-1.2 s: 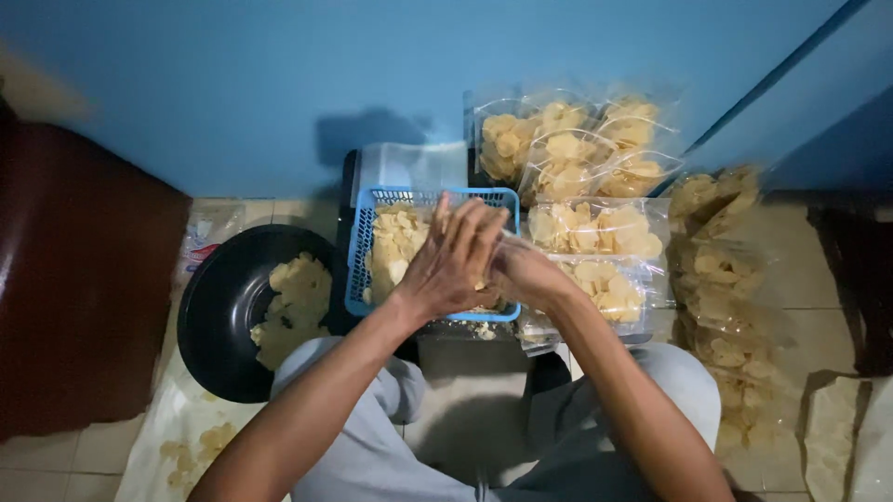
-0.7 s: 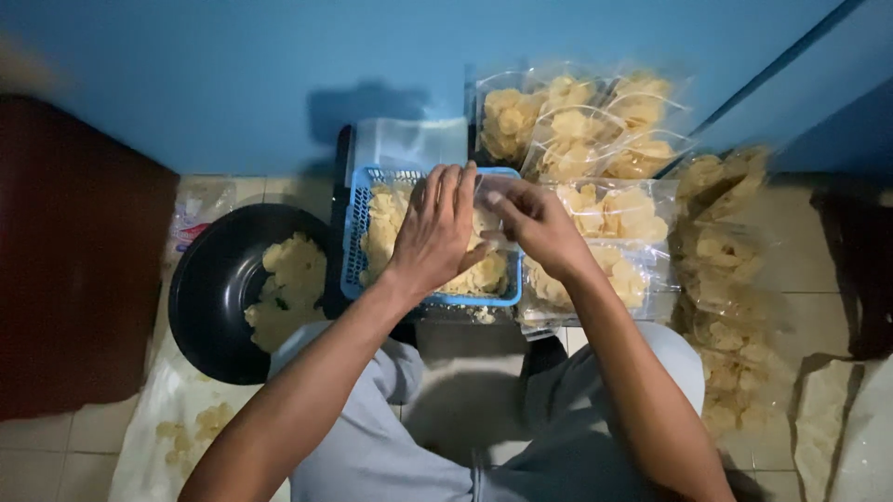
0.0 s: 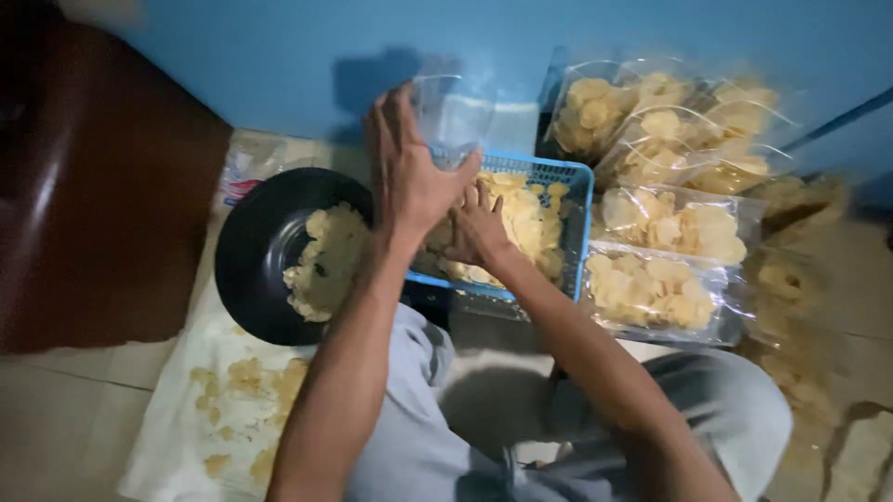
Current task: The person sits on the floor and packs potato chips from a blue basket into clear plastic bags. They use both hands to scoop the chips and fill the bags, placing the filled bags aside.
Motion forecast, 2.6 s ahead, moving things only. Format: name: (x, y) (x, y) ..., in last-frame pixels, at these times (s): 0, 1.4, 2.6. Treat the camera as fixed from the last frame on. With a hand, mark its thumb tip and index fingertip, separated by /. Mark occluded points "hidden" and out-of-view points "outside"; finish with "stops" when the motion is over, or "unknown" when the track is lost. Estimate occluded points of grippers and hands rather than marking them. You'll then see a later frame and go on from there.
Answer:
clear plastic bag: (449, 123) (497, 181) (494, 185)
handful of potato chips: hidden (545, 212) (535, 194)
left hand: (476, 147)/(410, 82) (490, 218)/(487, 141) (479, 230)/(476, 154)
right hand: (441, 253)/(448, 191) (538, 248)/(547, 252) (545, 233)/(534, 209)

